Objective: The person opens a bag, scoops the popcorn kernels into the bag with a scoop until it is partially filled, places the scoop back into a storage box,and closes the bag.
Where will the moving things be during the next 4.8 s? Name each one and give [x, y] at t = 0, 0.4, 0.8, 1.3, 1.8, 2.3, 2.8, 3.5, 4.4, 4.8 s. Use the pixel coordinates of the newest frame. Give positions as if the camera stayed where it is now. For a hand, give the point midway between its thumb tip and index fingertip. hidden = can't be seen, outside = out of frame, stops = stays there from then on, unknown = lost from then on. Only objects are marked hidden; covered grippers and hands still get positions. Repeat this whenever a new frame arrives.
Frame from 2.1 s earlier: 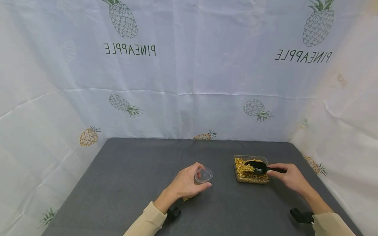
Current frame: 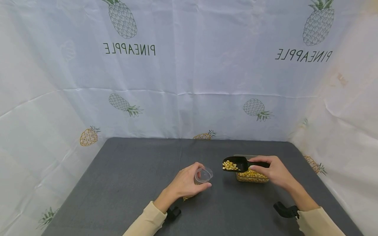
black plastic scoop: [241, 164] [234, 164] [228, 166] [223, 168] [220, 169] [218, 169] [216, 170] [217, 170] [230, 168] [237, 168]
right hand: [251, 166] [244, 166] [238, 167] [232, 169] [227, 170] [224, 170] [222, 171] [224, 171] [239, 169] [247, 169]

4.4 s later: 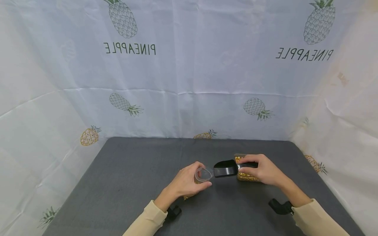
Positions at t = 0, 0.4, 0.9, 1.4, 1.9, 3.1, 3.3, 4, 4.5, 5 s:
black plastic scoop: [230, 168] [238, 168] [248, 167] [258, 166] [266, 167] [264, 167] [263, 166] [256, 166] [255, 166] [258, 165]
right hand: [239, 169] [247, 168] [258, 168] [268, 168] [276, 170] [274, 170] [272, 170] [262, 168] [260, 168] [266, 169]

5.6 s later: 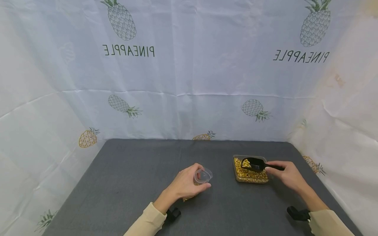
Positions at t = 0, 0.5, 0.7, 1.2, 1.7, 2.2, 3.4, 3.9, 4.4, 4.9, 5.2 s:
black plastic scoop: [258, 165] [252, 163] [249, 162] [242, 164] [235, 165] [228, 167] [218, 170] [216, 170] [215, 171] [217, 171] [223, 170]
right hand: [267, 168] [262, 165] [260, 165] [253, 166] [245, 167] [238, 168] [225, 171] [222, 171] [221, 173] [223, 173] [231, 172]

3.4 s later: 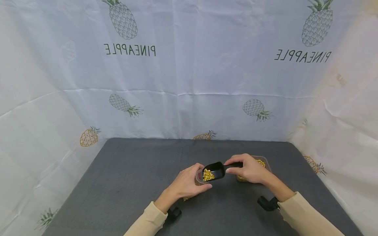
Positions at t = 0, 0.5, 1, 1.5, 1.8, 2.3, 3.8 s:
black plastic scoop: [219, 170] [217, 170] [217, 171] [218, 171] [225, 169] [238, 170] [265, 172]
left hand: [209, 180] [209, 180] [209, 180] [209, 180] [209, 180] [207, 181] [203, 171]
right hand: [226, 170] [223, 171] [222, 172] [224, 172] [232, 171] [247, 170] [274, 175]

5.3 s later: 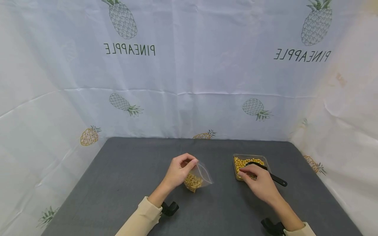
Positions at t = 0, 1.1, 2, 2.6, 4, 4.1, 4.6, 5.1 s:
small clear zip bag: [196, 177] [199, 177] [205, 177] stops
left hand: [197, 164] [196, 164] [195, 168] [196, 170] [196, 170] [197, 169] [201, 171] [201, 171]
right hand: [240, 175] [216, 173] [219, 169] [219, 171] [215, 172] stops

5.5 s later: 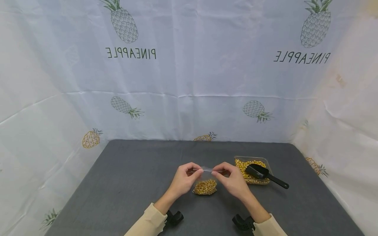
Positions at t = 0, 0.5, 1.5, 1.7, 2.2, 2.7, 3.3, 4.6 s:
left hand: [203, 173] [203, 175] [202, 175] [202, 174] [204, 175] [209, 176] [210, 175] [200, 174]

